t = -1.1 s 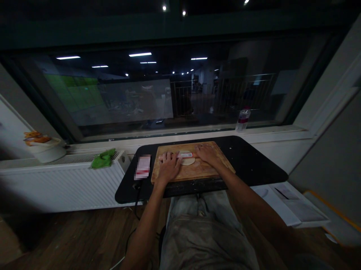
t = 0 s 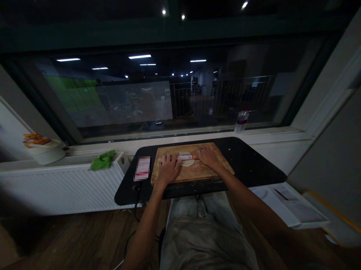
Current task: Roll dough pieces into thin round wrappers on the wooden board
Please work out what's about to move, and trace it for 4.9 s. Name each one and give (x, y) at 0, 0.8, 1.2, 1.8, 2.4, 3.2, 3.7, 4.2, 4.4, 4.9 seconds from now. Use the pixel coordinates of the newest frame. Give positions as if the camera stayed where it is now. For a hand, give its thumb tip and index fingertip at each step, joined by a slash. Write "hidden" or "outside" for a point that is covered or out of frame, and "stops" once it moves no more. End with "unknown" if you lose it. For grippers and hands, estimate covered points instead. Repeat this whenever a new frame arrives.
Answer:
wooden rolling pin with red and white label: (185, 157) (185, 162) (186, 163) (186, 157) (196, 146) (191, 151) (185, 156) stops
left hand: (180, 160)/(178, 154) (181, 167)/(178, 161) (181, 168)/(177, 162) (176, 159)/(171, 150) (195, 165)/(191, 155) (184, 163)/(184, 155) (172, 151)/(173, 154) (168, 151)/(167, 154) (169, 156)/(170, 150) (171, 155)/(171, 156)

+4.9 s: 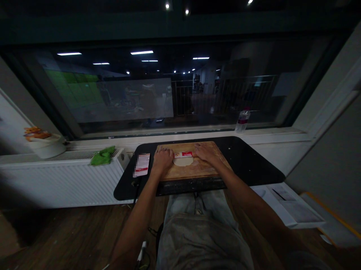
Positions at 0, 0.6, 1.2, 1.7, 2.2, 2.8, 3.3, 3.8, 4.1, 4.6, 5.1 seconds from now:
wooden rolling pin with red and white label: (183, 154) (184, 157) (184, 161) (184, 164) (184, 163) (184, 158) (183, 154) (184, 155) (184, 156) (185, 158) (185, 159)
left hand: (171, 153)/(171, 154) (170, 155)/(169, 158) (170, 158)/(171, 160) (170, 160)/(172, 161) (171, 159)/(173, 159) (172, 154)/(171, 154) (173, 151)/(172, 149) (172, 155)/(173, 153) (173, 155)/(173, 154) (174, 156)/(174, 156) (174, 155)/(173, 157)
right hand: (196, 151)/(193, 151) (197, 152)/(197, 153) (199, 157)/(198, 156) (201, 158)/(199, 154) (200, 157)/(198, 156) (197, 151)/(196, 150) (190, 148)/(191, 143) (195, 150)/(191, 145) (196, 151)/(191, 147) (198, 152)/(197, 152) (199, 156)/(198, 154)

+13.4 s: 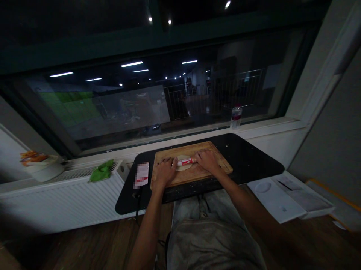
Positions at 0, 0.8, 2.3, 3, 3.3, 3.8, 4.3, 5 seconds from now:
left hand: (176, 158)/(175, 162) (177, 168)/(175, 162) (175, 160)/(174, 156) (174, 160)/(174, 162) (174, 160)/(175, 161) (174, 159)/(175, 162) stops
right hand: (196, 152)/(196, 155) (196, 152)/(195, 155) (196, 153)/(197, 156) (198, 157)/(199, 159) (198, 161)/(199, 160) (199, 167)/(198, 161) (191, 158)/(194, 157) (192, 152)/(195, 155)

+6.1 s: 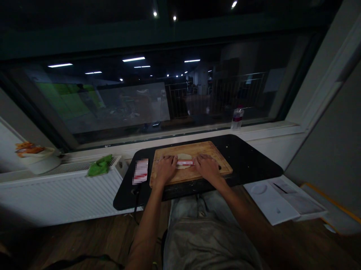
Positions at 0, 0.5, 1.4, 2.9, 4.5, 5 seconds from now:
right hand: (195, 157)/(197, 160) (193, 151)/(194, 155) (193, 150)/(192, 151) (196, 162)/(197, 159) (194, 152)/(194, 153) (194, 156)/(195, 158)

